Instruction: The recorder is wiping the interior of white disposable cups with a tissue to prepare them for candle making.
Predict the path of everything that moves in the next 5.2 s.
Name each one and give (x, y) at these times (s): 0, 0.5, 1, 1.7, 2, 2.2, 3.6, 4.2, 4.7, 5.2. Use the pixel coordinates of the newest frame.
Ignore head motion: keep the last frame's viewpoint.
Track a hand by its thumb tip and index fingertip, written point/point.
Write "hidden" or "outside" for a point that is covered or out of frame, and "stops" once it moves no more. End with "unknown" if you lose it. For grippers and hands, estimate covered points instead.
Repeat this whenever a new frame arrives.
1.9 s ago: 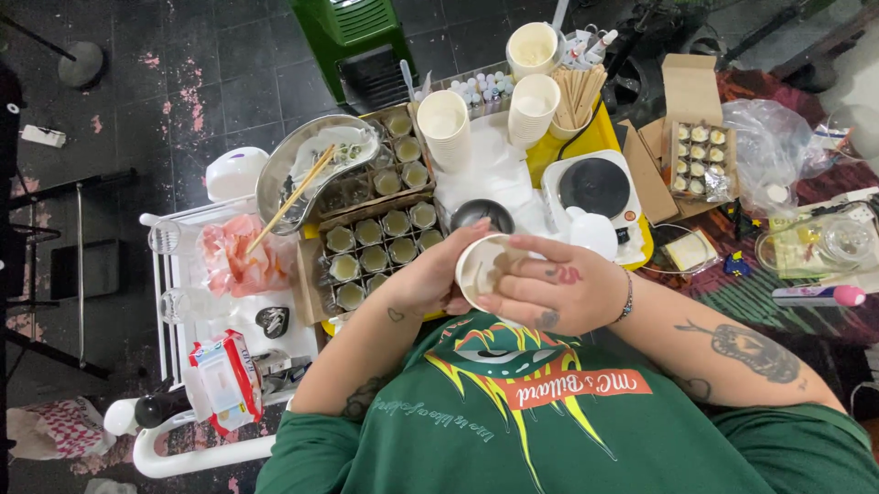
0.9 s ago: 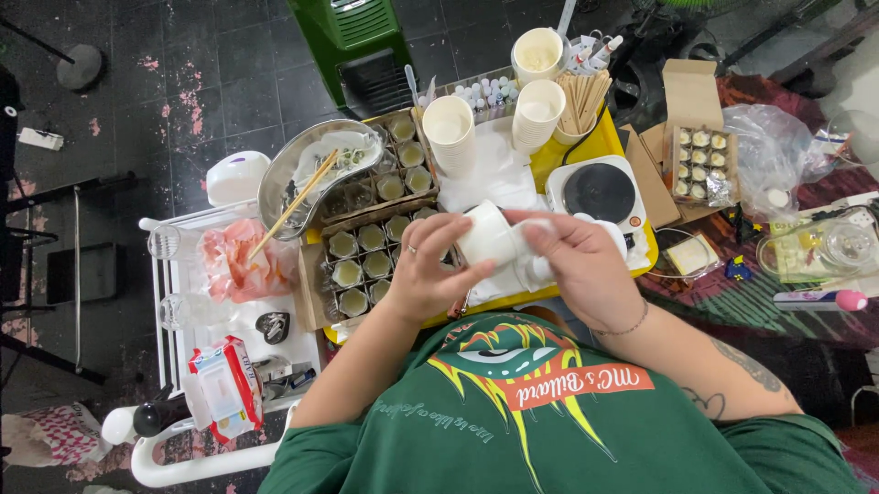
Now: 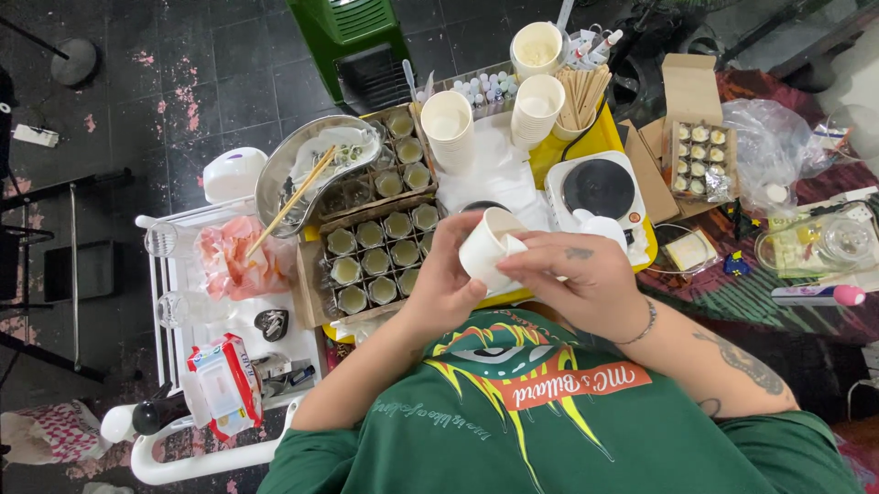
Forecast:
white paper cup: (492, 250) (510, 284) (510, 251) (450, 114) (449, 108) (455, 101) (457, 122) stops
white paper cup: (538, 99) (538, 99) (538, 99) (538, 99) (538, 99) (538, 99) (475, 248) (536, 186) (549, 185) (503, 204)
white tissue: (514, 247) (539, 219) (536, 223) (602, 231) (673, 235) (696, 234) (613, 271) hidden hidden (633, 274)
white spray bottle: (597, 233) (597, 233) (597, 233) (597, 233) (597, 233) (597, 233) (571, 257) (554, 258) (555, 248) (577, 244)
left hand: (484, 281)/(482, 219) (484, 283)/(482, 281) (487, 270)/(490, 265) (444, 154)/(452, 147) (447, 137)/(458, 122) (471, 136)/(465, 107) (491, 263)/(474, 259) (530, 204)/(532, 163) (546, 205)/(547, 175) (517, 230)/(482, 177)
right hand: (519, 275)/(506, 264) (574, 223)/(567, 190) (546, 256)/(533, 226) (631, 250)/(608, 209) (709, 233)/(692, 218) (728, 227)/(713, 208) (574, 296)/(595, 239) (523, 281)/(545, 221) (527, 273)/(545, 221) (604, 286)/(605, 225)

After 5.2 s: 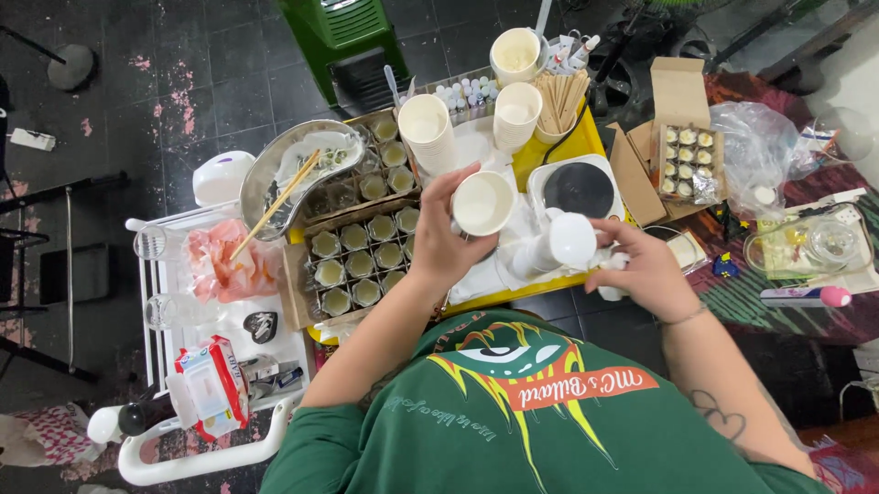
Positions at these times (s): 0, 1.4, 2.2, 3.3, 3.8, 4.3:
white paper cup: (482, 204) (472, 264) (516, 271) (471, 269) (464, 254) (454, 266)
left hand: (498, 231)/(461, 178) (467, 287)/(468, 228) (456, 126)/(456, 101) (447, 241)/(478, 239) (484, 286)/(474, 232) (409, 239)/(445, 236)
right hand: (586, 286)/(587, 225) (498, 297)/(488, 284) (531, 314)/(528, 293) (478, 310)/(462, 291) (490, 289)/(482, 271) (466, 307)/(465, 299)

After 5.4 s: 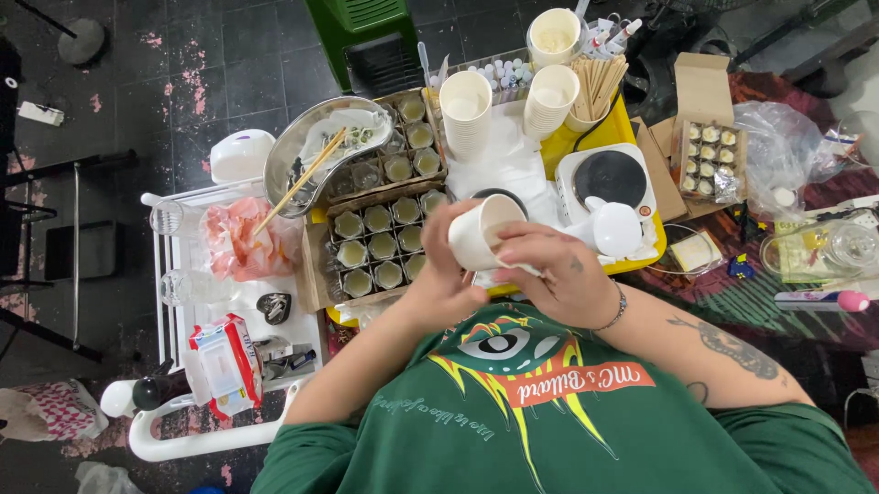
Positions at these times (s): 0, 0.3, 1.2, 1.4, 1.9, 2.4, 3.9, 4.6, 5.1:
white paper cup: (483, 233) (481, 265) (482, 252) (485, 244) (491, 253) (478, 253) (467, 277) (443, 253) (441, 244)
white tissue: hidden hidden (555, 239) (553, 240) (549, 244) (545, 213) (530, 240) hidden hidden
left hand: (468, 288)/(455, 194) (444, 227)/(479, 227) (479, 288)/(474, 203) (501, 284)/(478, 201) (508, 297)/(484, 214) (491, 287)/(465, 212) (450, 305)/(462, 237) (460, 288)/(430, 245) (432, 252)/(426, 223)
right hand: (499, 273)/(508, 254) (498, 316)/(489, 310) (562, 221)/(557, 193) (506, 305)/(504, 255) (545, 234)/(538, 213) (559, 220)/(536, 188) (533, 240)/(527, 209) (475, 271)/(450, 255) (462, 290)/(454, 243)

